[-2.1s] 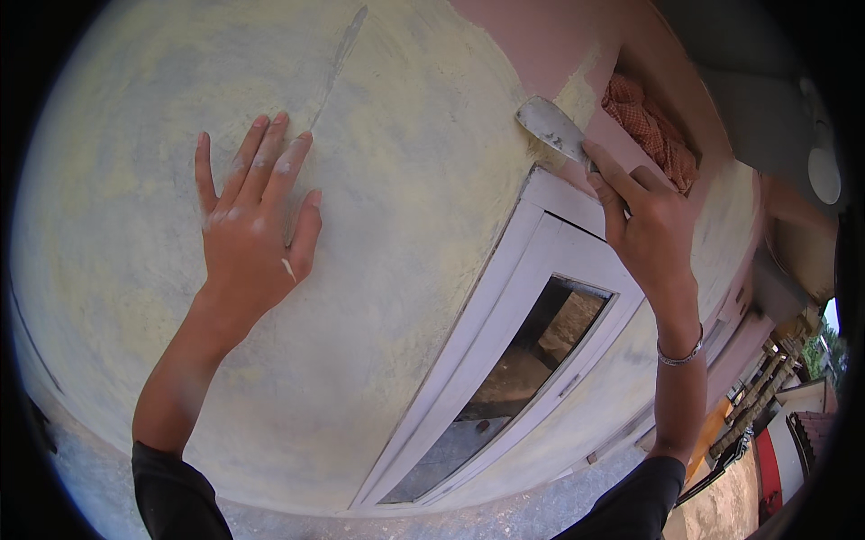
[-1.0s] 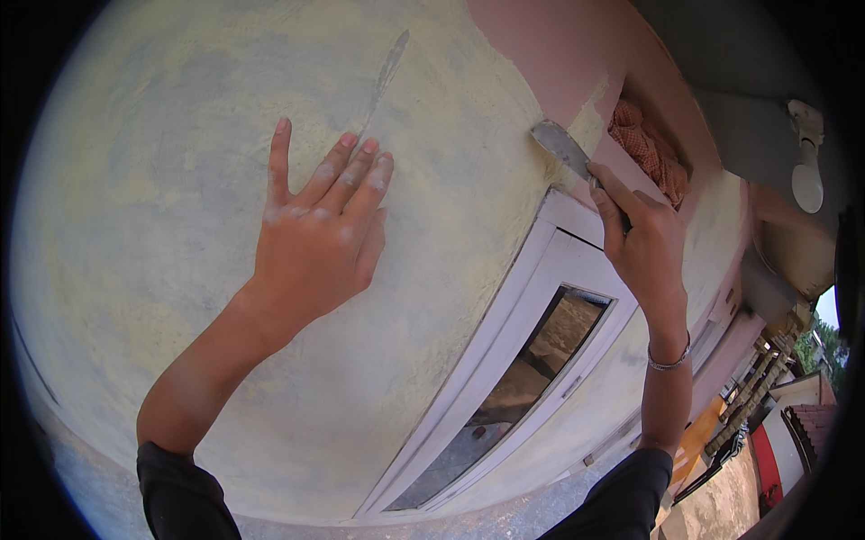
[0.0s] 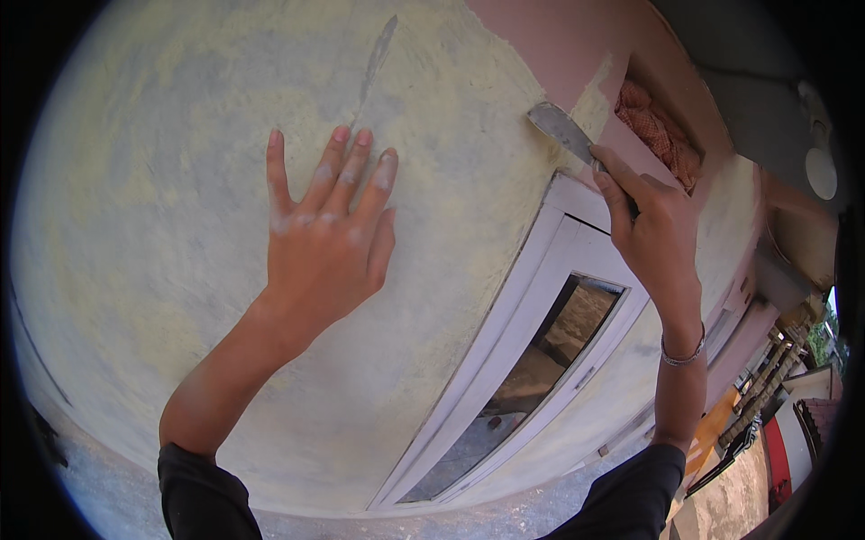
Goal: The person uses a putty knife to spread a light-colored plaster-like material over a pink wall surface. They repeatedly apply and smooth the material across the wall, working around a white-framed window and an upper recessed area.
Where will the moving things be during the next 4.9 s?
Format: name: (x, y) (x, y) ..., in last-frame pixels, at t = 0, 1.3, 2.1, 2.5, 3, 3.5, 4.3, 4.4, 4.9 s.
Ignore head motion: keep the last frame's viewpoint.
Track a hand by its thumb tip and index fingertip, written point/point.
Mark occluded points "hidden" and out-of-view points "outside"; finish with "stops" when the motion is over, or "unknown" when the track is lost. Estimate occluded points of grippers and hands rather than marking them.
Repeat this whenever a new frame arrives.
metal putty knife with dark handle: (574, 140) (578, 137) (549, 78) (556, 88) (520, 50) (517, 43) (492, 20) (495, 21) (484, 4)
left hand: (378, 208)/(385, 154) (374, 205)/(379, 148) (383, 218)/(388, 161) (390, 221)/(395, 164) (389, 216)/(391, 160) (394, 225)/(397, 170) (354, 259)/(367, 206) (352, 242)/(368, 190) (351, 234)/(370, 181)
right hand: (598, 173)/(595, 145) (606, 168)/(599, 143) (587, 120)/(577, 90) (587, 114)/(577, 89) (569, 92)/(560, 67) (558, 80)/(549, 52) (519, 50)/(522, 36) (521, 49)/(524, 34) (502, 33)/(514, 24)

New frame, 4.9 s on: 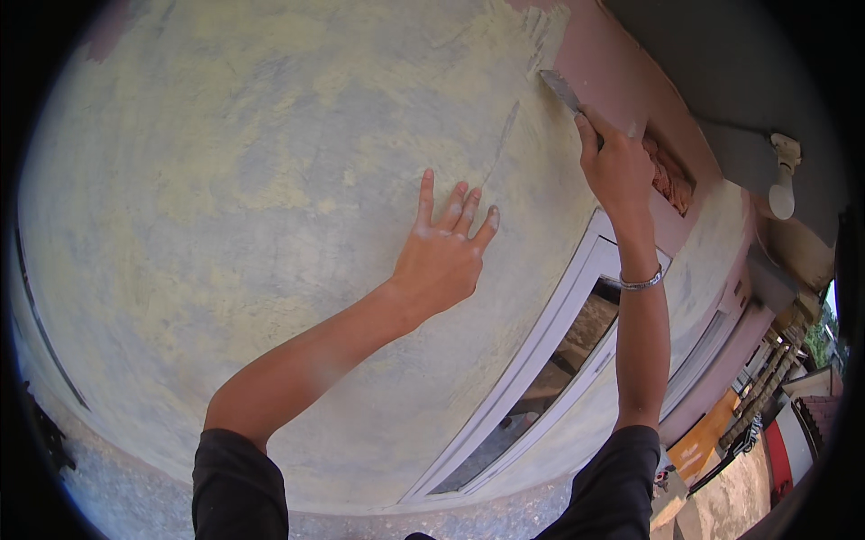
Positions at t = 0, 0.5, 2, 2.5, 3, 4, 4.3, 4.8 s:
metal putty knife with dark handle: (570, 99) (565, 90) (563, 51) (577, 47) (559, 90) (504, 210) (547, 86) (548, 35)
left hand: (470, 247)/(485, 210) (464, 245)/(482, 208) (467, 246)/(478, 212) (471, 265)/(477, 227) (380, 506)/(378, 513) (490, 259)/(498, 210) (532, 114)/(527, 89) (524, 59)/(517, 51)
right hand: (582, 125)/(585, 114) (579, 110)/(581, 108) (582, 61)/(585, 71) (580, 54)/(582, 60) (410, 533)/(410, 523) (563, 235)/(574, 203) (595, 129)/(618, 117) (599, 132)/(620, 118)

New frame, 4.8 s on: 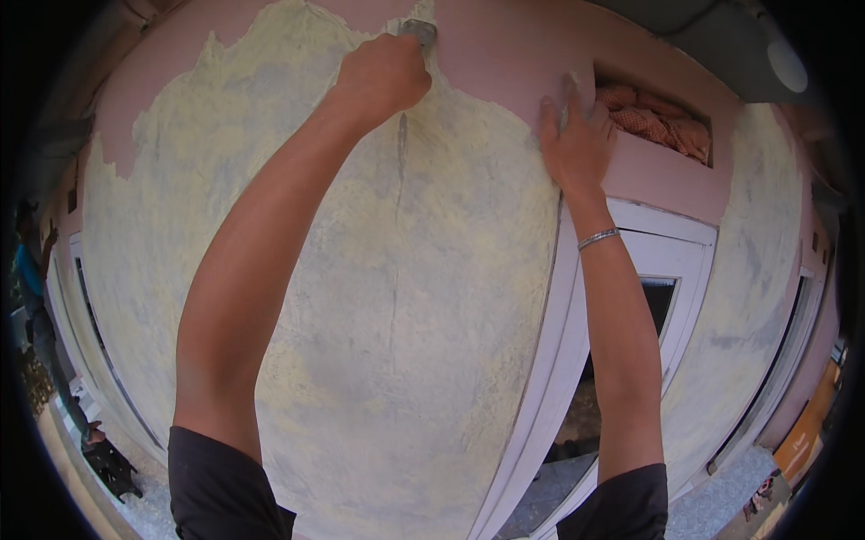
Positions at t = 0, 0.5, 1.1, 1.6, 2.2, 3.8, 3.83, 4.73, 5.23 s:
metal putty knife with dark handle: (416, 35) (425, 29) (423, 22) (428, 4) (431, 6) (418, 21) (419, 19) (420, 96) (423, 90)
left hand: (403, 71)/(403, 67) (412, 57)/(413, 50) (416, 49)/(416, 42) (424, 36)/(422, 32) (424, 36)/(420, 33) (403, 53)/(407, 46) (404, 53)/(406, 47) (412, 132)/(426, 108) (417, 131)/(421, 128)
right hand: (545, 103)/(569, 77) (550, 107)/(571, 81) (556, 106)/(571, 79) (557, 108)/(574, 80) (559, 111)/(575, 81) (560, 115)/(575, 88) (560, 115)/(575, 88) (560, 107)/(574, 79) (566, 105)/(577, 78)

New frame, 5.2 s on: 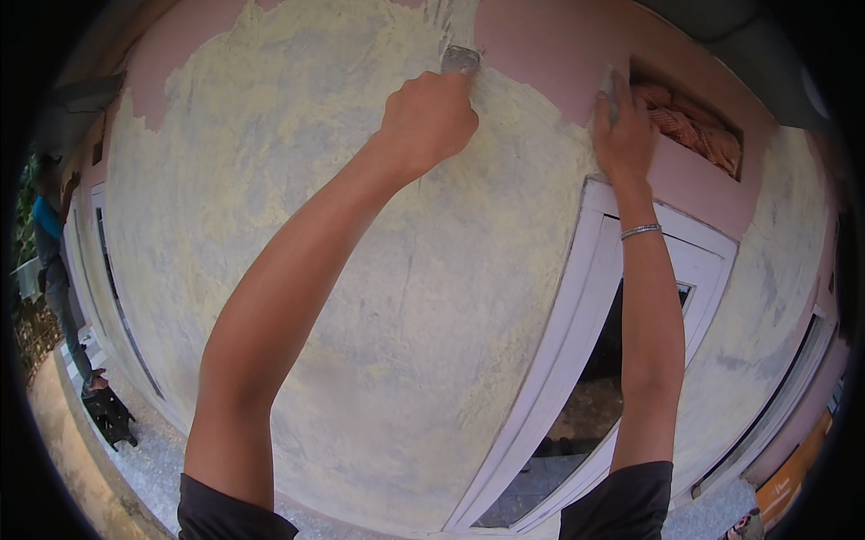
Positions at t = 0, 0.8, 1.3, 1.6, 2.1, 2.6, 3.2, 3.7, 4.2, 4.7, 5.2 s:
metal putty knife with dark handle: (458, 66) (461, 38) (463, 39) (471, 21) (464, 43) (463, 24) (469, 29) (469, 28) (471, 23) (471, 9) (478, 5)
left hand: (449, 104)/(454, 102) (455, 85)/(458, 82) (454, 76)/(456, 75) (463, 66)/(468, 60) (454, 78)/(456, 75) (450, 64)/(451, 57) (454, 46)/(463, 39) (454, 45)/(462, 39) (455, 54)/(458, 42) (461, 46)/(461, 39) (476, 27)/(471, 20)

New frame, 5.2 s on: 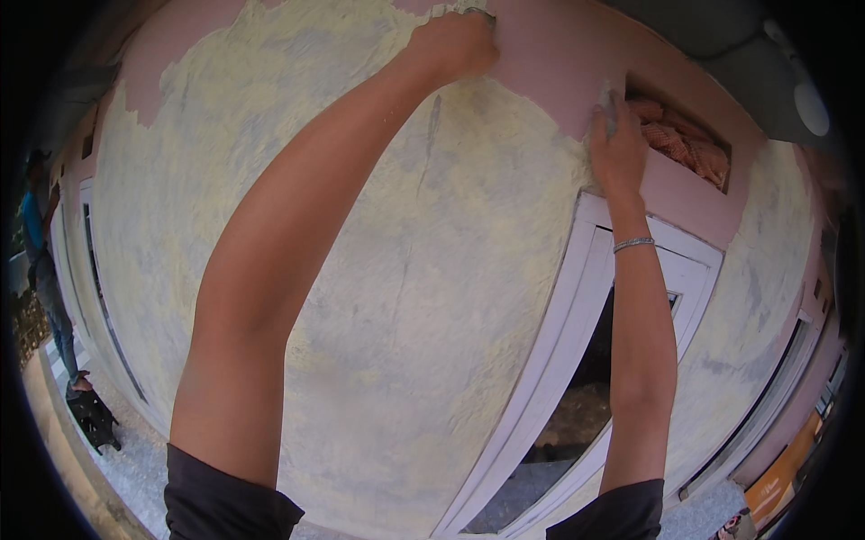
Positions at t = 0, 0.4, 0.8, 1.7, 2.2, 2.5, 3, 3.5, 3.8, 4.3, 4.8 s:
metal putty knife with dark handle: (481, 16) (483, 8) outside (472, 36) (465, 73) (469, 73) (470, 72) (479, 56) (470, 65) (471, 67) (481, 53)
left hand: (478, 38)/(473, 31) (488, 17)/(477, 13) (473, 23)/(470, 14) (462, 69)/(472, 58) (451, 116)/(460, 106) (455, 120)/(458, 113) (459, 116)/(465, 107) (466, 105)/(470, 99) (458, 104)/(464, 95) (454, 102)/(451, 92) (460, 85)/(468, 68)

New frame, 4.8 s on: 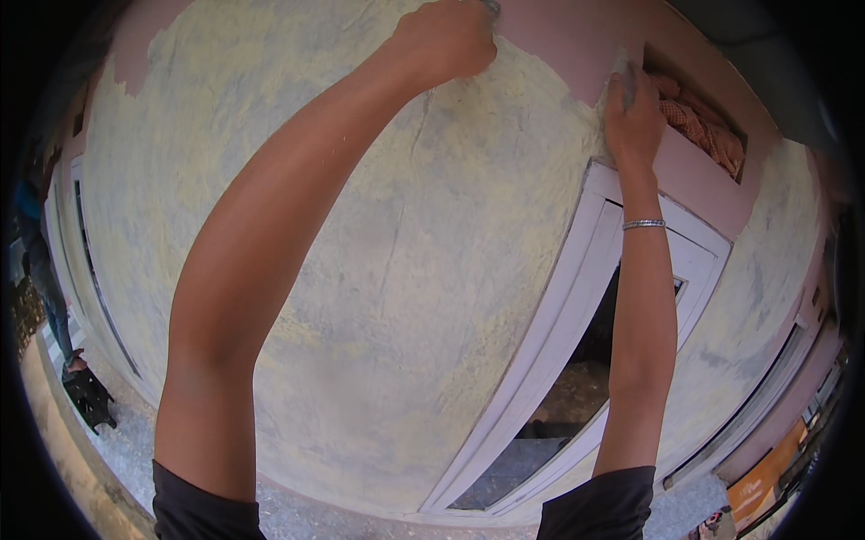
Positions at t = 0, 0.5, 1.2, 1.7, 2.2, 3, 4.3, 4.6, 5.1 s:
metal putty knife with dark handle: (488, 8) (486, 1) outside outside outside outside (480, 41) (482, 42) (489, 20)
left hand: (464, 39)/(473, 23) (464, 33)/(474, 17) (474, 12)/(476, 3) (475, 20)/(482, 20) (488, 9)/(491, 7) (492, 2)/outside (474, 90)/(471, 86) (477, 82)/(474, 78) (482, 78)/(482, 71)

